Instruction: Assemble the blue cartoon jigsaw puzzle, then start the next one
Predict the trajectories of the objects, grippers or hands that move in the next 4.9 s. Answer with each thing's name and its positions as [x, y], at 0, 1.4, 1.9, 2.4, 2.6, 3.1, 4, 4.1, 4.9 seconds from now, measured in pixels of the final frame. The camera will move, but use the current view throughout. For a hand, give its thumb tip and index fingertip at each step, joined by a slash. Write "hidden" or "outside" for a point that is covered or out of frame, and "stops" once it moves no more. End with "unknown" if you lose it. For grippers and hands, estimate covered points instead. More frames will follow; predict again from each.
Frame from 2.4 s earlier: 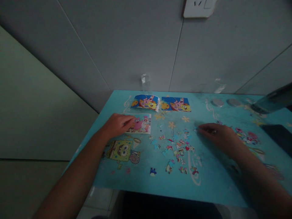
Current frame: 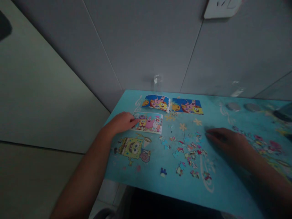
right hand: [210, 136]/[208, 132] [211, 136]/[205, 133] [226, 131]/[236, 109] [246, 125]/[232, 118] [235, 126]/[230, 118] [233, 132]/[218, 129] [228, 133]/[219, 117] [228, 134]/[217, 119] [220, 134]/[210, 130]

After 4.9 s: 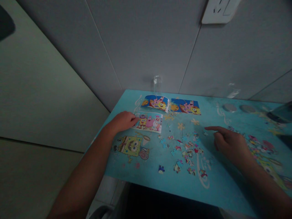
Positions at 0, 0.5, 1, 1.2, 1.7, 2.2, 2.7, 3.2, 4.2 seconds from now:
right hand: [216, 133]/[207, 130] [214, 134]/[206, 131] [212, 134]/[205, 132] [212, 134]/[204, 132] [212, 134]/[203, 132] [212, 135]/[203, 132] [212, 134]/[203, 132] [210, 135]/[201, 132] [199, 139]/[189, 135]

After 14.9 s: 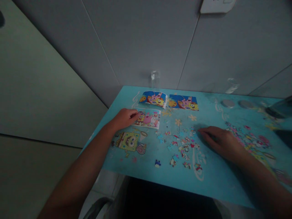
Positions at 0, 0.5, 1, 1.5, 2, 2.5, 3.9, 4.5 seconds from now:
right hand: [204, 136]/[198, 133] [206, 133]/[201, 131] [219, 126]/[214, 123] [218, 126]/[214, 123] [217, 127]/[213, 123] [217, 127]/[212, 124] [210, 130]/[206, 128] [204, 173]/[197, 166]

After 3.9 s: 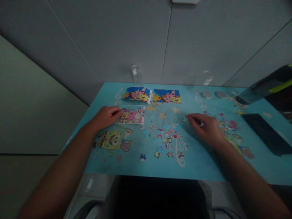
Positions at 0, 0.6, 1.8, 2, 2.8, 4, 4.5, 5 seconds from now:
red and white patterned puzzle piece: [181, 155] [181, 154] [179, 149] stops
red puzzle piece: [176, 137] [176, 137] [176, 137] [176, 137] [176, 136] [183, 150] [183, 153] [183, 153]
left hand: [123, 113]/[118, 117] [122, 113]/[118, 117] [122, 113]/[118, 117] [122, 113]/[118, 117] [122, 113]/[119, 117] [122, 113]/[118, 117] [121, 114]/[117, 117] [136, 131]/[134, 132]
right hand: [190, 120]/[186, 118] [185, 159]/[178, 154] [181, 143]/[182, 144] [181, 137]/[179, 138] [180, 137]/[177, 137] [185, 149]/[181, 152] [186, 145]/[180, 146] [185, 152]/[177, 152]

